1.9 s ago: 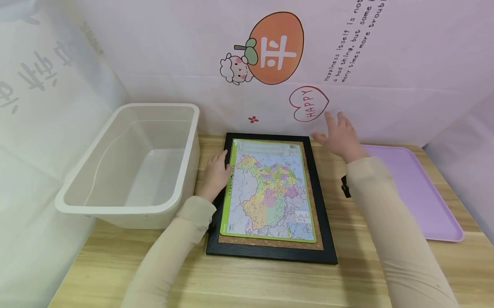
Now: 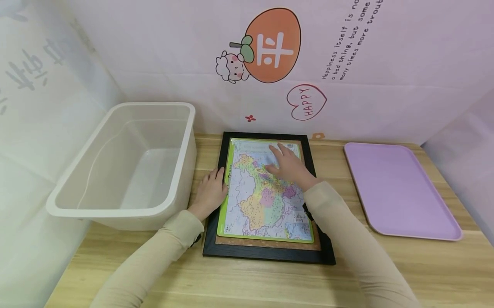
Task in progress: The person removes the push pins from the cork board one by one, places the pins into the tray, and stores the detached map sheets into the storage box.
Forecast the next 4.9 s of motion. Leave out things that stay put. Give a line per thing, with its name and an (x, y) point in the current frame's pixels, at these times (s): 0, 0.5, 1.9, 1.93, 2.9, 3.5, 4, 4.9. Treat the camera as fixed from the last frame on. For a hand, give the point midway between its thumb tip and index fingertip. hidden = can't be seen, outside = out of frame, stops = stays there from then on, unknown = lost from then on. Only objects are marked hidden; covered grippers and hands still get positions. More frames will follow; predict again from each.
right hand: (272, 156) (258, 166) (239, 175) (239, 175) (237, 167) (239, 166) (236, 170) (232, 174)

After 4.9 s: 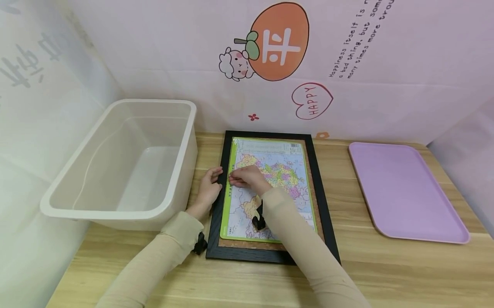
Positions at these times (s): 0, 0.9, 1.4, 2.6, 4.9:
right hand: (235, 175) (236, 174) (235, 175) (242, 166) (377, 167)

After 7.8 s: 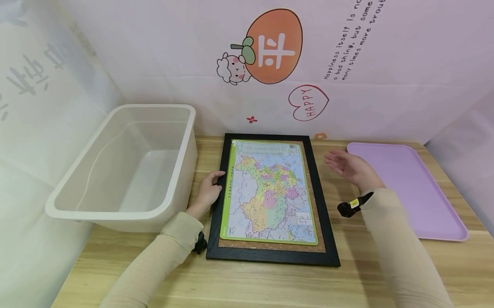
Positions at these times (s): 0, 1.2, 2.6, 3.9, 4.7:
left hand: (227, 179) (227, 179) (227, 178) (237, 179) (239, 182)
right hand: (336, 151) (320, 160) (320, 164) stops

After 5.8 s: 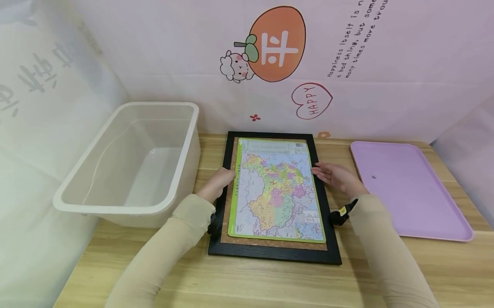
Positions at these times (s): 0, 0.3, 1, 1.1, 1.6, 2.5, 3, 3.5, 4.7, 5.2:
green-bordered map sheet: (275, 187) (275, 187) (275, 187) (275, 187) (275, 188) (276, 186) (276, 185) (273, 179) (276, 169) (280, 162)
left hand: (241, 177) (237, 173) (239, 178) (237, 177) (240, 175) (239, 164) (244, 167) (239, 163) (234, 158) (239, 145)
right hand: (324, 164) (323, 163) (321, 165) (321, 166) (321, 166) (318, 168) (318, 168) (317, 168) (319, 173) unknown

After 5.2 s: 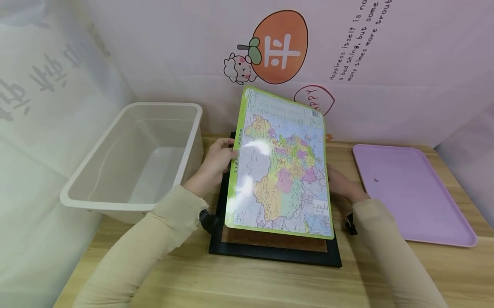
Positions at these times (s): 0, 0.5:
green-bordered map sheet: (282, 163) (260, 143)
left hand: (241, 145) (220, 123)

